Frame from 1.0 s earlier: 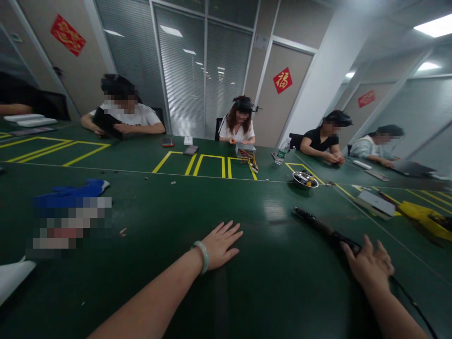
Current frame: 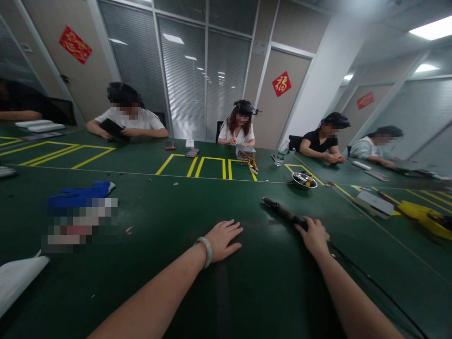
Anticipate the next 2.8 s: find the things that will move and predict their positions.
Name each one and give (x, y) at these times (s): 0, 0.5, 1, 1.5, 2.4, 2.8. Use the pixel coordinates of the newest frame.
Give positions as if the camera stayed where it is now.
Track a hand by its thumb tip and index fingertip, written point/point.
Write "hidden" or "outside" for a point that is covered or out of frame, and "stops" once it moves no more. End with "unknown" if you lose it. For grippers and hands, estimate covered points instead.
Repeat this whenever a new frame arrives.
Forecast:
black electric screwdriver with cord: (286, 214) (197, 222) (199, 223) stops
left hand: (240, 246)/(245, 229) (230, 225)/(238, 214) (231, 237)/(233, 228) (232, 235)/(234, 230) stops
right hand: (299, 224)/(302, 219) (224, 236)/(224, 222) (259, 248)/(259, 246) (250, 235)/(249, 235) (243, 237)/(242, 237) (243, 236)/(243, 237)

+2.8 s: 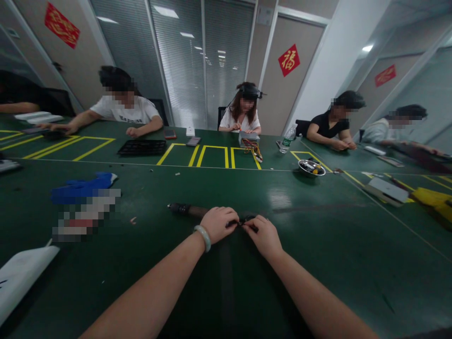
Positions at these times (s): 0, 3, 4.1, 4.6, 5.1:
black electric screwdriver with cord: (202, 213) (327, 221) (327, 221) (329, 220) (315, 216)
left hand: (236, 224)/(238, 223) (235, 233)/(242, 213) unknown
right hand: (246, 226)/(246, 227) (215, 232)/(204, 225) unknown

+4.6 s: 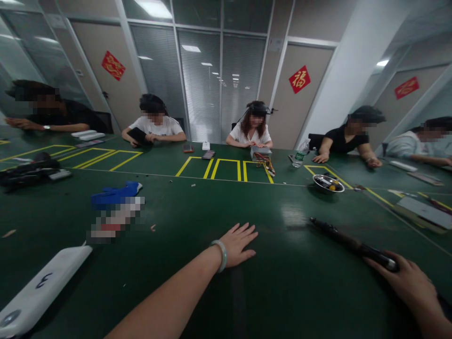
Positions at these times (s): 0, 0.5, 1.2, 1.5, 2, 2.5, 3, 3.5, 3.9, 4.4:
black electric screwdriver with cord: (351, 243) (334, 236) (219, 232) (219, 233) (220, 234) stops
left hand: (255, 254)/(260, 234) (255, 254)/(260, 231) (257, 245)/(261, 225) (254, 247)/(258, 237) (255, 249)/(259, 243) (255, 246)/(259, 240) stops
right hand: (372, 261)/(384, 253) (348, 252)/(355, 250) (254, 246)/(253, 227) (284, 259)/(287, 254) (286, 231)/(282, 232) (272, 241)/(268, 239) (273, 242)/(270, 241) (270, 246)/(268, 246) (268, 246)/(268, 247) (265, 245)/(266, 245)

